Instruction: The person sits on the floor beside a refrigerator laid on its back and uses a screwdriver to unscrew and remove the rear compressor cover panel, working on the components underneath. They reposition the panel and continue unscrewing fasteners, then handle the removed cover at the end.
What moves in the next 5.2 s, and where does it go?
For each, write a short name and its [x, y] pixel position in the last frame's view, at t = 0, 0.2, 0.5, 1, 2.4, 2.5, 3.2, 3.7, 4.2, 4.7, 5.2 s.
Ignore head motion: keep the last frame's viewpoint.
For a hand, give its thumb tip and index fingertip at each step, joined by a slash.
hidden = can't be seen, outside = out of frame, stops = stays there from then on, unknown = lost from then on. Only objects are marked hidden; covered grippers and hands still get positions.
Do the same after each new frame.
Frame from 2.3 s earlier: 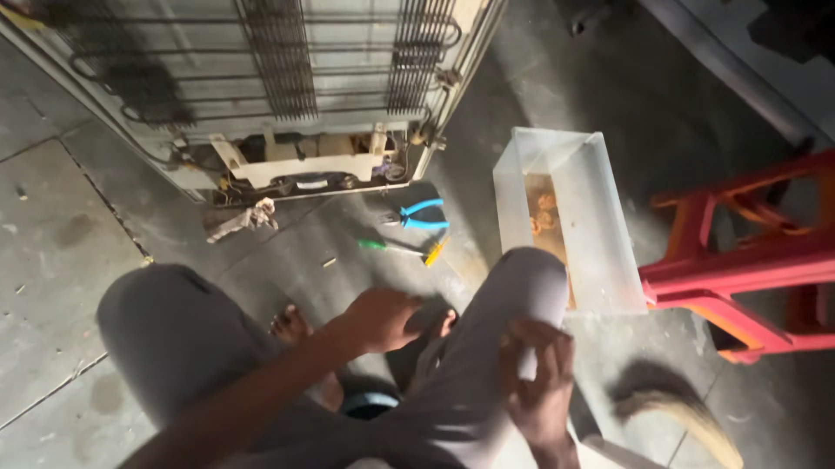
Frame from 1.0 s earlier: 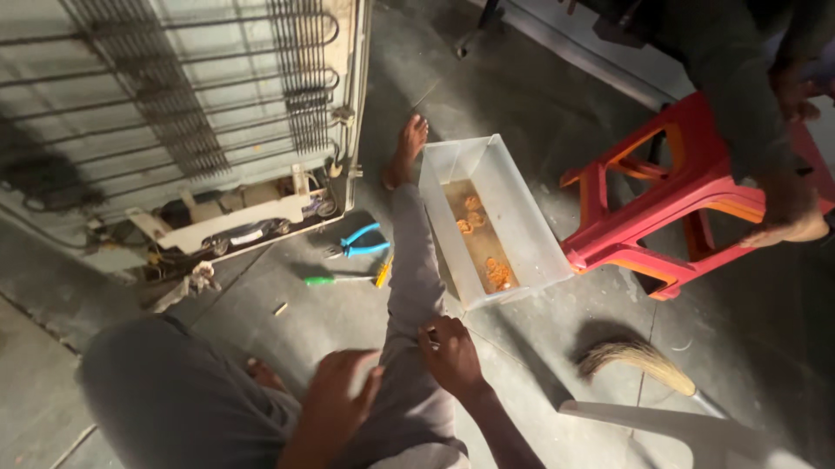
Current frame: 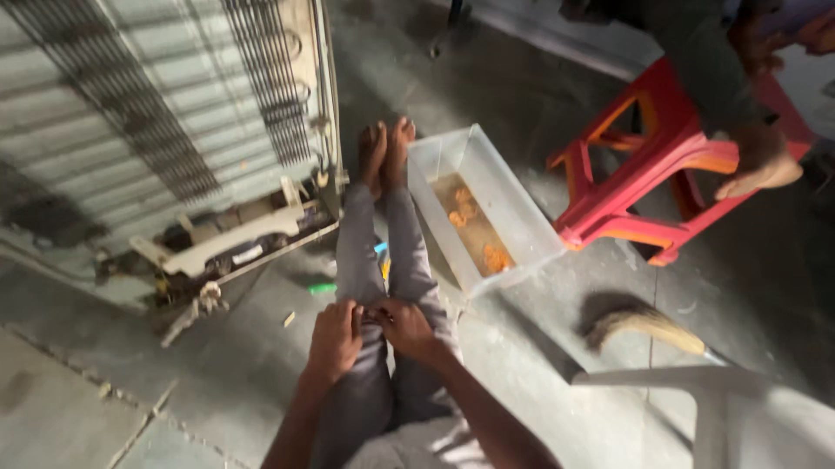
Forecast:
green-handled screwdriver: [325, 288] [325, 288] [325, 288] hidden [333, 250] [358, 232] [323, 232] [325, 229] [326, 235] [328, 236] [332, 228]
left hand: [361, 314]/[357, 313] [364, 327]/[356, 332] [359, 340]/[351, 334] [244, 402]/[239, 401] [299, 274]/[293, 278] [293, 266]/[283, 286] [308, 207]/[315, 197] [306, 203]/[312, 195] [312, 212]/[312, 199] [311, 206]/[313, 201] [309, 205]/[311, 200]
right hand: [373, 316]/[373, 315] [368, 336]/[375, 333] [365, 424]/[361, 404] [397, 347]/[380, 342] [325, 259]/[343, 254] [350, 234]/[356, 233] [327, 236]/[325, 241] [330, 233]/[328, 230] [334, 231]/[327, 237] [330, 234]/[326, 236] [328, 231]/[330, 226]

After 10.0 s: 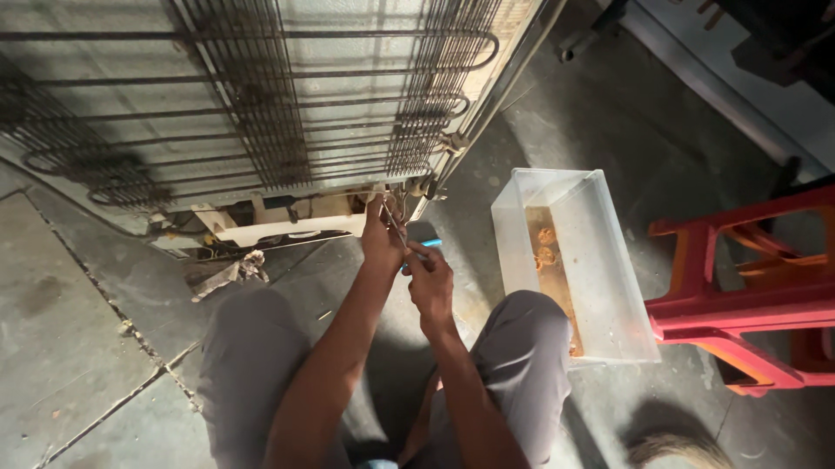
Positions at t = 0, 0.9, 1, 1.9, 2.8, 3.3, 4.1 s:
green-handled screwdriver: [404, 245] [391, 290] [383, 298] [385, 305] [341, 335] [243, 306] [233, 292]
left hand: [378, 193]/[388, 202] [311, 250]/[332, 249] [293, 264]/[313, 256] [297, 303]/[300, 304] [280, 345]/[269, 341] [225, 232]/[231, 222] [235, 231]/[235, 209]
right hand: [408, 253]/[408, 245] [389, 298]/[390, 286] [376, 305]/[377, 292] [369, 308]/[371, 299] [340, 339]/[343, 325] [238, 300]/[241, 304] [226, 285]/[228, 285]

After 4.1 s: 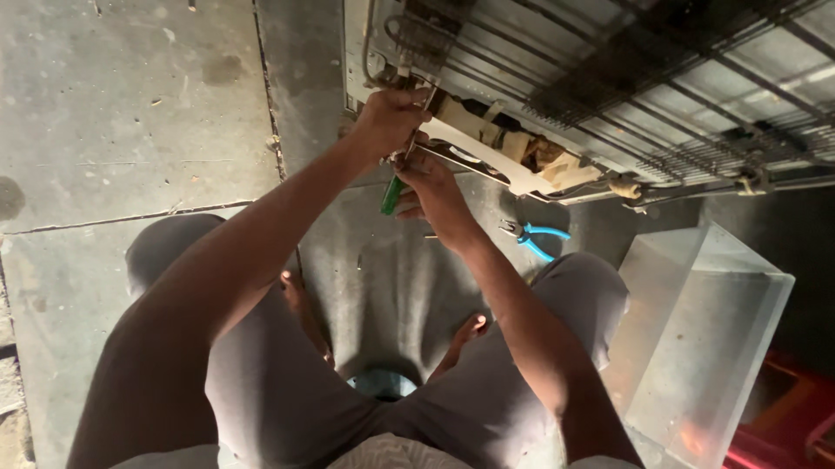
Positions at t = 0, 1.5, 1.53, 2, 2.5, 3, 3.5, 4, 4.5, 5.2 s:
green-handled screwdriver: [399, 176] [393, 173] [394, 172] [394, 169] [399, 171] [404, 170] [408, 172] [407, 171] [409, 168] [418, 169]
left hand: [422, 116]/[430, 94] [420, 109]/[418, 85] [417, 109]/[419, 88] [417, 107]/[423, 92] [428, 105]/[431, 103] [418, 100]/[425, 89] [427, 98]/[431, 93] [414, 99]/[427, 86] [432, 93]/[434, 90] [432, 92]/[435, 89]
right hand: [400, 166]/[396, 166] [398, 159]/[385, 159] [395, 160]/[385, 159] [392, 154]/[382, 157] [394, 155]/[384, 160] [405, 156]/[394, 161] [412, 164]/[400, 160] [402, 161]/[394, 158] [404, 153]/[398, 157] [418, 165]/[409, 159]

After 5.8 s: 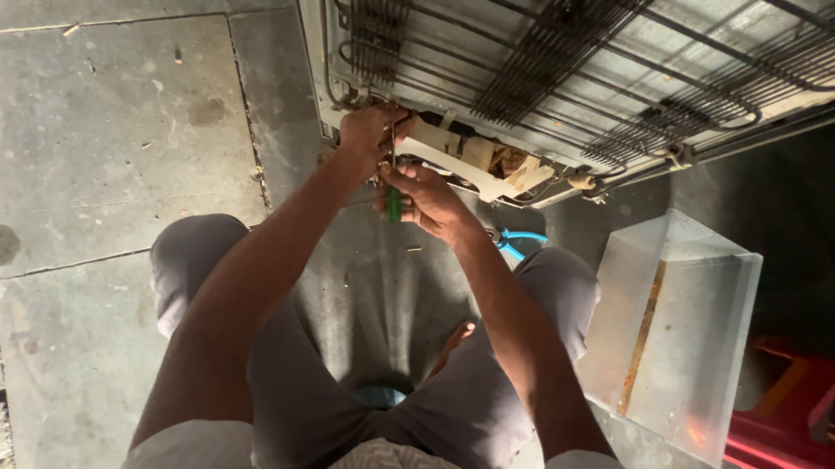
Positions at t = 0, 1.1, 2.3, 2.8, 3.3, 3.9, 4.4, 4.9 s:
right hand: [385, 170]/[376, 178] [401, 185]/[380, 177] [384, 196]/[375, 189] [383, 201]/[376, 190] [387, 210]/[381, 192] [385, 210]/[370, 196] [389, 201]/[375, 194] [400, 194]/[377, 185]

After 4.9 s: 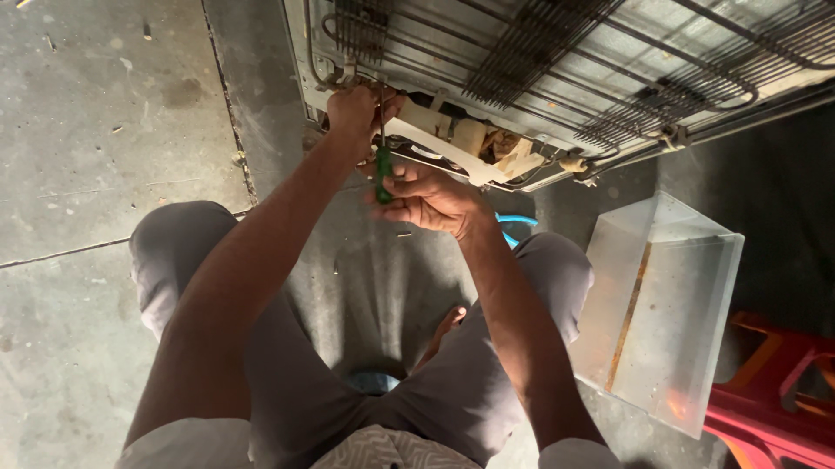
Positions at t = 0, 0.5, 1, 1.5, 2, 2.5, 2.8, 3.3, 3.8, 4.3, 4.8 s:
green-handled screwdriver: [382, 151] [384, 153] [373, 154] [362, 191] [370, 214] [417, 268] [415, 259] [413, 261] [409, 263] [385, 267] [368, 283]
cream plastic compressor cover tray: [451, 135] [451, 135] [451, 135] [451, 135] [451, 135] [451, 135] [451, 135] [451, 135] [451, 135] [442, 136] [414, 199]
left hand: [376, 90]/[386, 86] [372, 92]/[382, 86] [379, 77]/[383, 85] [377, 84]/[382, 84] [369, 86]/[371, 89] [346, 230]/[337, 230] [334, 261]/[331, 259] [340, 266]/[338, 263] [358, 200]/[367, 203] [414, 132]/[415, 163] [371, 213]/[381, 232]
right hand: [390, 179]/[366, 170] [393, 180]/[367, 171] [366, 185]/[356, 185] [343, 226]/[343, 222] [364, 252]/[371, 251] [447, 280]/[443, 275] [447, 274]/[442, 269] [443, 274]/[439, 268] [436, 275]/[432, 270] [411, 277]/[409, 273] [399, 293]/[396, 288]

